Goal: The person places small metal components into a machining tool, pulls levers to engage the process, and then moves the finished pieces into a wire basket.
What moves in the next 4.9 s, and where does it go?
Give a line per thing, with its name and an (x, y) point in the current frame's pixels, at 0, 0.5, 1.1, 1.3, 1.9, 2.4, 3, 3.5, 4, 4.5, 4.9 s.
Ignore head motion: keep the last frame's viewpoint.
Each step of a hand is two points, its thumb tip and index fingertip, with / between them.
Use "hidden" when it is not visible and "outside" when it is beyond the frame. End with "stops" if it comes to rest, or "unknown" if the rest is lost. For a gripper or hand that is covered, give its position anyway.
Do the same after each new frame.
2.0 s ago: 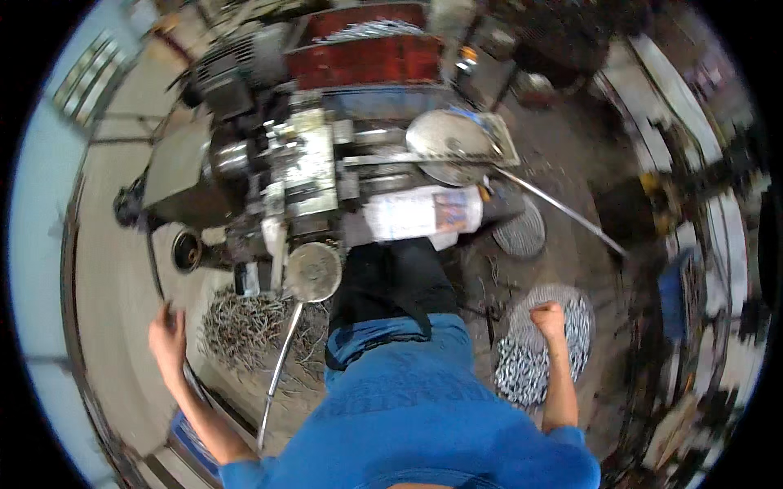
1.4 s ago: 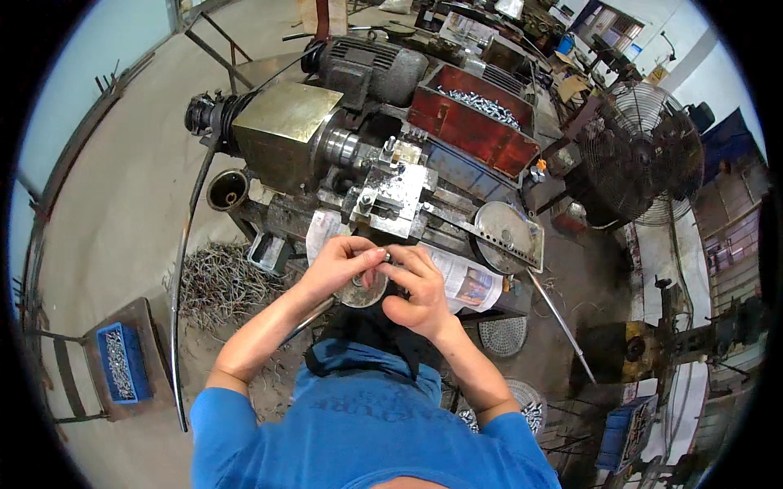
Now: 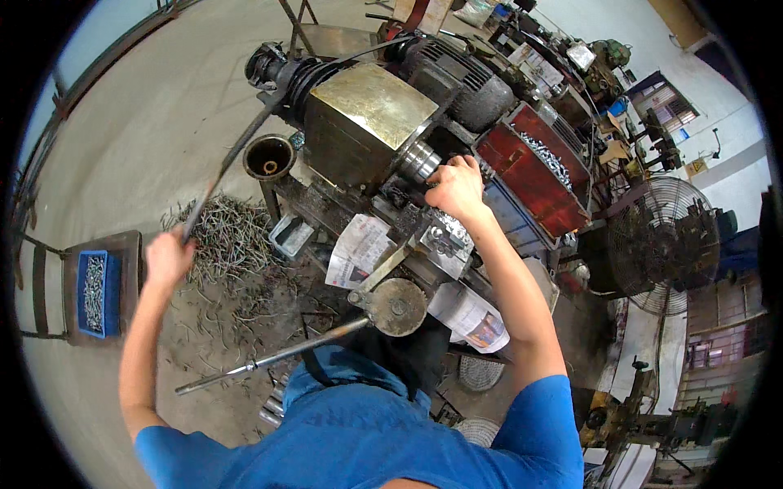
long dark steel clamping lever: (201, 205) (195, 179) (195, 179) (195, 179) (195, 179) (195, 179) (195, 179) (195, 179) (207, 219) (215, 204) (209, 176)
chrome feed lever on large disc: (567, 395) (567, 395) (547, 376) (533, 387) (493, 387) (551, 379) stops
small shiny metal component: (437, 175) (451, 179) (451, 179) (451, 179) (451, 179) (451, 179) (451, 179) (451, 179) (427, 168) (504, 324) (534, 402)
steel lathe tool carriage: (445, 241) (445, 241) (426, 209) (418, 209) (426, 207) (433, 211) (454, 225) stops
left hand: (188, 244)/(177, 236) (183, 179)/(173, 168) (259, 227)/(256, 219) (225, 239)/(222, 229) (220, 256)/(219, 250) (263, 220)/(259, 206) (276, 237)/(267, 226) (195, 184)/(193, 175) (200, 250)/(185, 241) (213, 218)/(209, 220) (199, 197)/(199, 196)
right hand: (434, 192)/(436, 187) (467, 223)/(467, 202) (539, 391)/(550, 381) (524, 403)/(535, 398) (467, 417)/(475, 414) (544, 386)/(563, 375) (531, 348)/(543, 334) (459, 227)/(462, 202) (424, 190)/(428, 185) (518, 233)/(524, 201) (522, 408)/(529, 398)

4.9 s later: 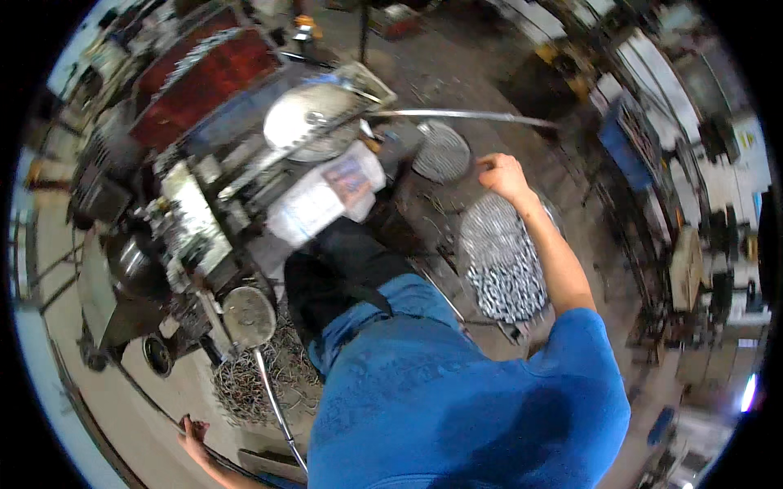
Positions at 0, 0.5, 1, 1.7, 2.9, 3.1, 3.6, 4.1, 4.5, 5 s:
long dark steel clamping lever: (165, 413) (162, 406) (176, 421) (189, 442) (189, 442) (189, 442) (200, 436) (175, 452) (170, 437) (170, 437)
small shiny metal component: hidden (528, 254) (509, 243) (273, 301) (168, 246) (168, 220) (174, 215) (169, 214) (169, 222) (168, 232)
steel lathe tool carriage: (192, 214) (192, 214) (192, 214) (192, 214) (192, 214) (192, 214) (192, 214) (192, 214) (192, 214) (225, 206)
left hand: (184, 417)/(186, 415) (180, 409)/(182, 410) (187, 418)/(192, 422) (271, 318)/(276, 322) (169, 382)/(172, 376) (184, 441)/(184, 444) (220, 432)/(224, 442) (189, 467)/(185, 467) (179, 429)/(173, 429) (220, 357)/(216, 356)
right hand: (485, 179)/(481, 162) (526, 272)/(527, 260) (510, 256)/(507, 242) (310, 323)/(276, 319) (184, 265)/(175, 261) (178, 229)/(175, 224) (177, 227)/(169, 223) (169, 226)/(166, 219) (204, 217)/(182, 217) (437, 136)/(426, 117)

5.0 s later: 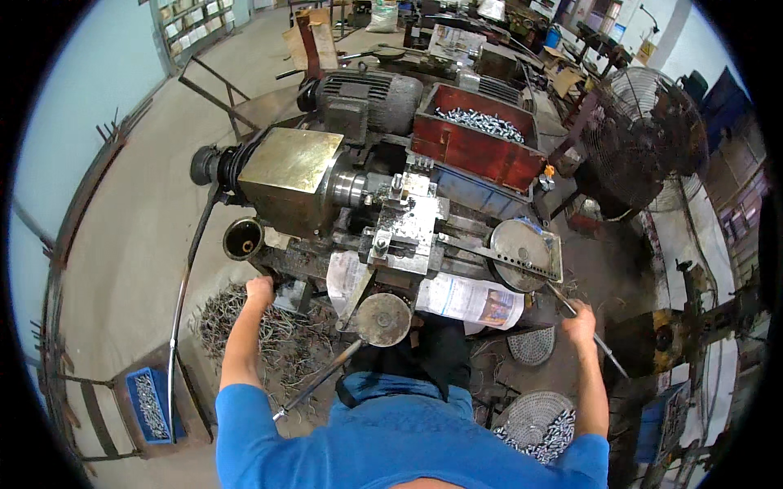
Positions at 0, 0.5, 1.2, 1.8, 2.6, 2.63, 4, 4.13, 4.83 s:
long dark steel clamping lever: (185, 279) (185, 279) (185, 279) (185, 279) (185, 279) (185, 279) (201, 275) (199, 278) (194, 276)
chrome feed lever on large disc: (590, 330) (563, 353) (519, 360) (590, 331) stops
small shiny metal component: (369, 192) (369, 192) (369, 192) (369, 192) (369, 192) (377, 190) (572, 353) (561, 411) hidden
short black switch handle: (261, 270) hidden hidden (272, 289) hidden hidden hidden hidden hidden
left hand: (269, 292)/(267, 288) (253, 345)/(249, 342) (256, 350)/(255, 348) (272, 298)/(265, 289) (241, 273)/(234, 266) (222, 270)/(215, 264) (204, 295)/(206, 297) (204, 299)/(204, 301) (199, 296)/(198, 299)
right hand: (566, 320)/(570, 302) (565, 375)/(573, 371) (507, 403)/(517, 397) (546, 347)/(561, 326) (403, 222)/(402, 208) (394, 217)/(394, 205) (566, 364)/(573, 348) (550, 416)/(555, 409) (533, 444)/(535, 441)

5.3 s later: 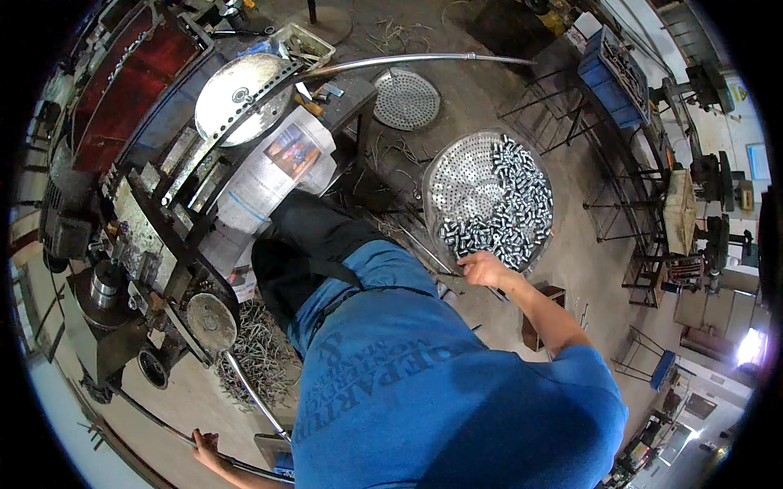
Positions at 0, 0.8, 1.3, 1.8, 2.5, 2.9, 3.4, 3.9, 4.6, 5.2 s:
long dark steel clamping lever: (177, 432) (177, 432) (177, 432) (179, 433) (187, 438) (195, 453) (195, 453) (195, 453) (203, 432) (189, 458)
small shiny metal component: hidden hidden hidden hidden (442, 171) (209, 303) (196, 331) (131, 301) (115, 260) (110, 276)
left hand: (193, 429)/(198, 428) (193, 430)/(196, 428) (193, 429)/(197, 430) (192, 430)/(198, 431) (197, 433)/(193, 437) (189, 325)/(201, 308) (199, 319)/(217, 320) (156, 393)/(156, 383) (231, 441)/(218, 439) (204, 466)/(198, 464)
right hand: (466, 274)/(457, 264) (494, 260)/(489, 254) (469, 244)/(463, 241) (462, 201)/(457, 186) (446, 188)/(438, 173) (273, 311)/(233, 289) (241, 322)/(209, 329) (155, 287)/(141, 290) (127, 251)/(121, 252) (124, 257)/(113, 261)

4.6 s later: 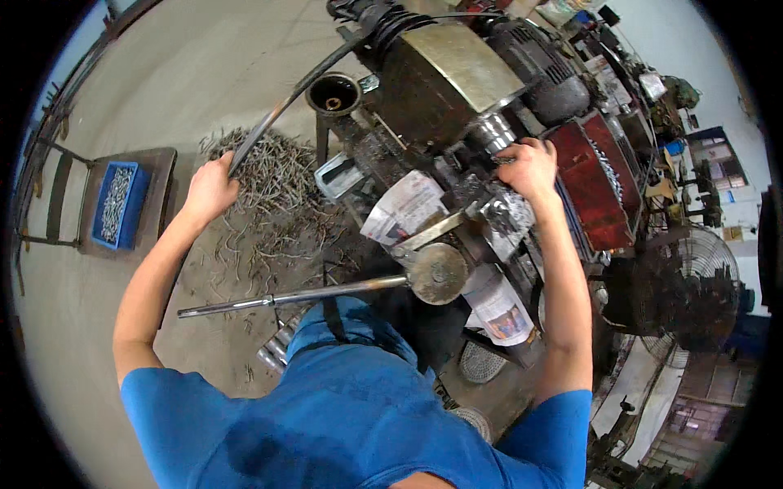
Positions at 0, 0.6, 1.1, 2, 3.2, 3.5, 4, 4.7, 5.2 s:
long dark steel clamping lever: (247, 144) (207, 93) (230, 100) (230, 100) (230, 100) (230, 100) (230, 100) (221, 115) (215, 107)
chrome feed lever on large disc: (552, 395) (552, 395) (552, 395) (495, 382) (581, 398) (581, 398) (581, 398) (550, 392) (553, 392)
steel lathe tool carriage: (505, 218) (505, 218) (505, 218) (484, 183) (530, 214) (530, 214) (530, 214) (492, 202) (491, 204)
left hand: (223, 180)/(225, 158) (186, 108)/(190, 98) (323, 180)/(325, 166) (228, 219)/(227, 220) (332, 170)/(313, 173) (335, 174)/(324, 175) (333, 177)/(318, 167) (208, 116)/(202, 121) (207, 101)/(206, 118)
right hand: (503, 171)/(500, 156) (513, 182)/(511, 160) (546, 342)/(555, 325) (468, 408)/(476, 409) unknown

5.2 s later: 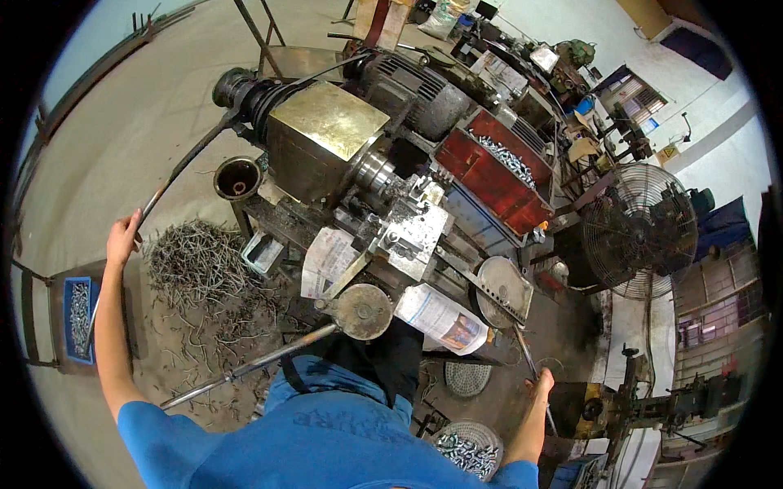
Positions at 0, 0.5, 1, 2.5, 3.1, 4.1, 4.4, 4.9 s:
long dark steel clamping lever: (144, 214) (142, 210) (143, 236) (177, 210) (180, 199) (178, 253) stops
small shiny metal component: (395, 185) (395, 185) (389, 184) (510, 420) hidden hidden hidden hidden
small shiny metal component: hidden hidden hidden hidden (460, 445) (438, 332) (403, 312) (398, 302)
left hand: (137, 210)/(139, 224) (137, 206)/(138, 230) (157, 228)/(153, 239) (164, 225)/(170, 224) (172, 221)/(176, 222) (378, 296)/(378, 305) (396, 303)/(398, 324) (397, 303)/(385, 309)
right hand: (541, 367)/(538, 371) (462, 223)/(460, 200) (392, 198)/(391, 189) (497, 425)/(504, 418) (452, 452)/(457, 446) (449, 372)/(443, 343) (411, 349)/(402, 323) (406, 334)/(395, 313)

